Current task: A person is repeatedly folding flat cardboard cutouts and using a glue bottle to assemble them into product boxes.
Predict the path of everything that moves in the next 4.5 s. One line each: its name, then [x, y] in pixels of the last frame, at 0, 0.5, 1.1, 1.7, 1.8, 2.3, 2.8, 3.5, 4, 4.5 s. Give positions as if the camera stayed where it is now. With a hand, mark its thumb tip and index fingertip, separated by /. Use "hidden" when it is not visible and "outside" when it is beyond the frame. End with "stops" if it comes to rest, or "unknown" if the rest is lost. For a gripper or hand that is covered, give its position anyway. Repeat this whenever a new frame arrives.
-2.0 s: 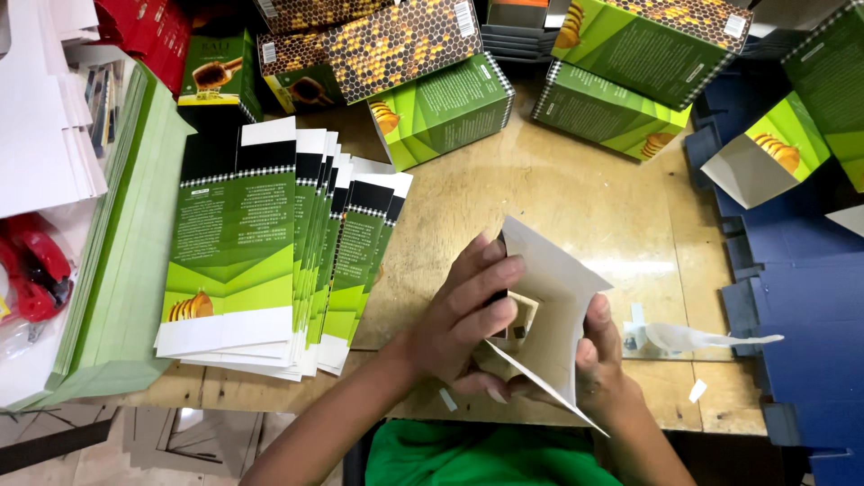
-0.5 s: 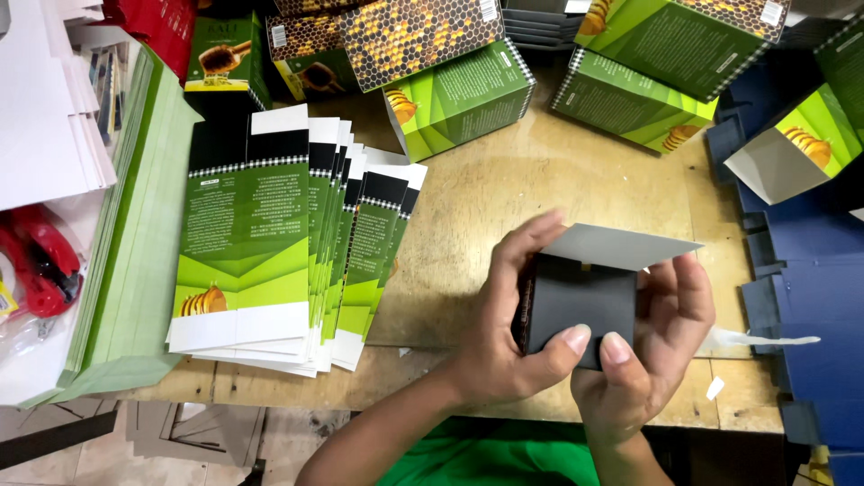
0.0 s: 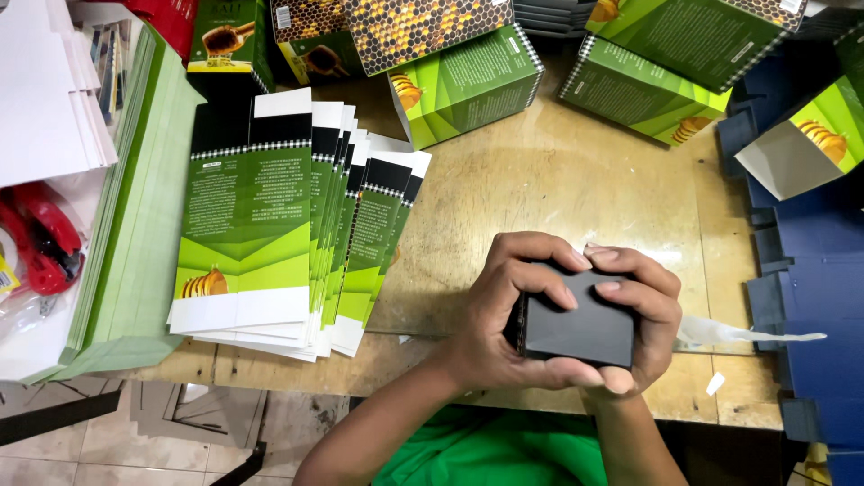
white glue bottle with long nozzle: [702, 332] [702, 332] [702, 332] [702, 332] [702, 332] [702, 332] [702, 332] [702, 332] [695, 330] [758, 420]
left hand: [591, 381]/[564, 296] [574, 363]/[589, 296] [588, 398]/[585, 309] [564, 335]/[581, 300] [561, 335]/[576, 299] [595, 373]/[585, 308] [588, 378]/[584, 293] [608, 392]/[584, 309] [599, 380]/[576, 310] [597, 387]/[578, 310]
right hand: [623, 384]/[607, 292] [642, 378]/[609, 299] [645, 347]/[603, 316] [618, 352]/[606, 311] [616, 345]/[611, 309] [619, 394]/[605, 321] [617, 382]/[609, 304] [648, 420]/[670, 351] [669, 332]/[740, 327] [765, 426]/[771, 388]

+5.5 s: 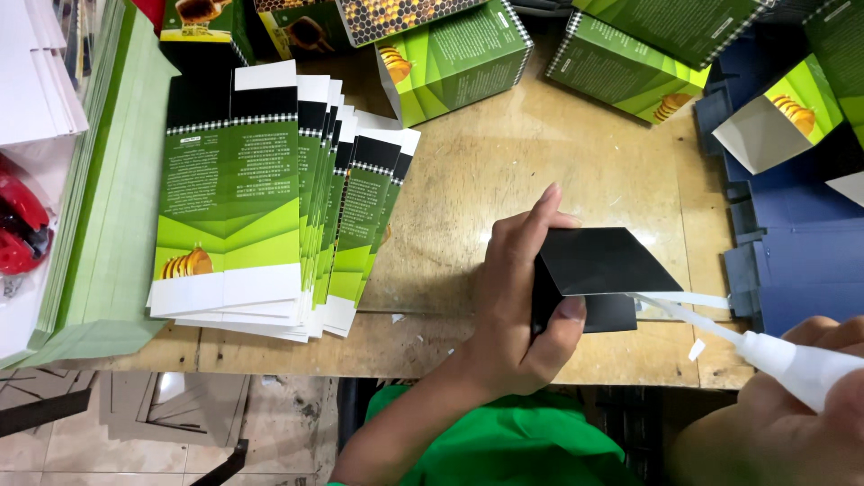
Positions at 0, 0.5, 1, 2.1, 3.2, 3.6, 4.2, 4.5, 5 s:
green honey box with black end: [591, 279] [585, 279] [592, 271] [599, 252] [586, 262] stops
white glue bottle with long nozzle: [807, 370] [799, 364] [851, 420] [673, 279] stops
left hand: [573, 301]/[551, 195] [568, 300]/[554, 201] [572, 295]/[557, 195] [569, 285]/[554, 190] [573, 318]/[538, 253] [568, 334]/[530, 263] [567, 330]/[531, 278] [559, 329]/[532, 306] [567, 331]/[545, 339]
right hand: outside/[831, 389] [854, 360]/[856, 351] [846, 399]/[835, 419] [702, 372]/[696, 327] [615, 328]/[627, 287] [606, 341]/[610, 297] [602, 328]/[634, 282] [602, 326]/[644, 316] [608, 317]/[667, 355]

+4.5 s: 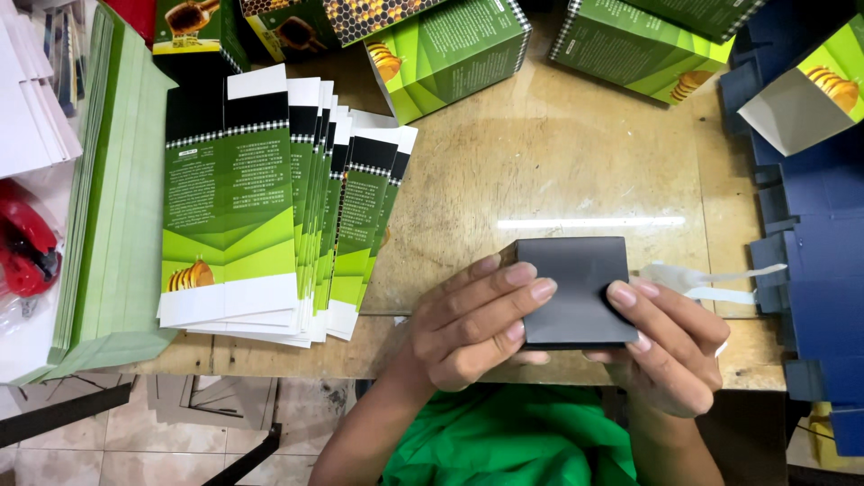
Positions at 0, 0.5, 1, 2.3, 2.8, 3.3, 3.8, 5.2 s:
green honey box with black end: [572, 293] [579, 297] [590, 325] outside outside stops
green honey carton with open flaps: [229, 197] [229, 197] [229, 197] [229, 197] [219, 221] [226, 219] [170, 270] [484, 295]
left hand: [547, 356]/[516, 334] [554, 359]/[528, 371] [550, 361]/[541, 364] outside [318, 276]/[236, 212] [315, 265]/[219, 209] [168, 437]/[152, 403] [444, 333]/[437, 302]
right hand: [599, 346]/[642, 339] [605, 336]/[665, 383] [576, 366]/[583, 288] [799, 363]/[813, 339] [730, 316]/[755, 293] [771, 351]/[777, 328] [734, 439]/[694, 368] [568, 444]/[577, 288]

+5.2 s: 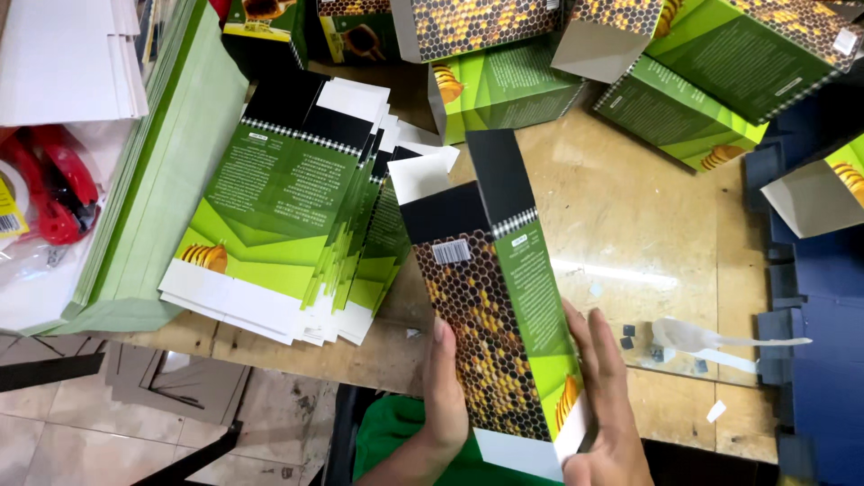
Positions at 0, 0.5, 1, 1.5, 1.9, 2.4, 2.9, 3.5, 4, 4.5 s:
green honey carton with open flaps: [493, 311] [558, 264] [571, 231] [578, 221] [541, 222] [533, 214] [531, 214] [523, 218] [522, 216] [544, 230]
white glue bottle with long nozzle: [686, 336] [686, 336] [686, 336] [707, 358] outside [658, 423] [659, 420] [766, 404] [705, 355] [705, 355]
left hand: [442, 344]/[438, 312] [519, 296]/[500, 238] [603, 365]/[617, 295] [583, 303]/[612, 285] [562, 295]/[593, 291] [563, 289]/[594, 281] [565, 288]/[594, 279] [572, 301]/[584, 269] [564, 290]/[583, 265] [588, 304]/[605, 276]
right hand: [574, 466]/[592, 316] [601, 337]/[591, 309] [722, 395]/[801, 384] [691, 352]/[699, 327] [695, 473]/[692, 454] [650, 394]/[675, 408] [649, 389]/[672, 404] [750, 399]/[778, 384] [664, 416]/[677, 408] [562, 377]/[552, 363]

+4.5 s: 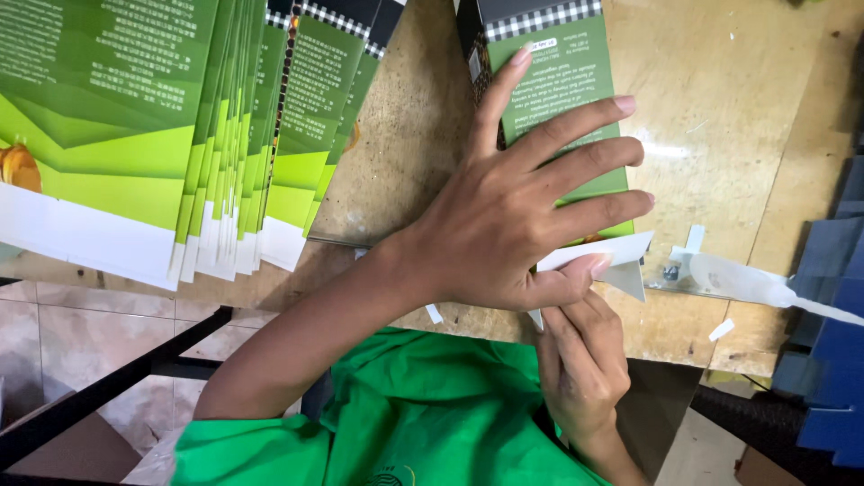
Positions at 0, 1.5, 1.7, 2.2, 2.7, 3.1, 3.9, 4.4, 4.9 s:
green honey carton with open flaps: [556, 128] [556, 131] [555, 133] [552, 131] [557, 131] [549, 144] [554, 120] [547, 106] [539, 96]
white glue bottle with long nozzle: [740, 281] [740, 281] [740, 281] [740, 281] [740, 281] [740, 281] [740, 281] [726, 288] [757, 422]
left hand: [611, 256]/[644, 207] [611, 261]/[638, 211] [611, 263]/[639, 212] [607, 264]/[634, 214] [608, 268]/[636, 221] [608, 286]/[644, 236] [711, 257]/[671, 208] [667, 187]/[622, 174] [655, 181]/[619, 163]
right hand: [554, 318]/[543, 300] [521, 320]/[522, 307] [532, 334]/[533, 315] [543, 313]/[544, 280] [517, 302]/[513, 275] [511, 333]/[532, 295] [602, 424]/[552, 279] [708, 285]/[749, 273] [770, 426]/[776, 405]

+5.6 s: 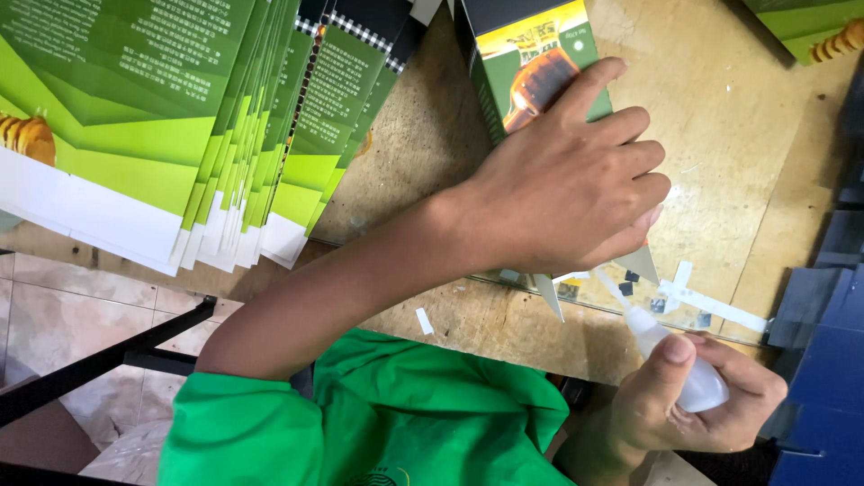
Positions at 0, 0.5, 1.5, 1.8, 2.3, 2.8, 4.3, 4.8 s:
green honey carton with open flaps: [556, 119] [556, 119] [570, 144] [576, 140] [577, 150] [578, 155] [577, 191] [577, 193]
white glue bottle with long nozzle: [682, 370] [709, 397] [732, 316] [732, 316] [732, 316] [732, 316] [730, 321] [768, 408]
left hand: [660, 209]/[634, 187] [662, 211]/[633, 189] [664, 243]/[628, 225] [667, 245]/[634, 224] [669, 252]/[638, 225] [671, 255]/[641, 229] [642, 239]/[669, 203] [656, 362]/[754, 270]
right hand: [683, 339]/[701, 358] [739, 388]/[735, 391] [555, 351]/[554, 329] [583, 329]/[557, 309] [566, 319]/[546, 294] [552, 311]/[539, 259] [715, 311]/[741, 303] [787, 426]/[795, 403]

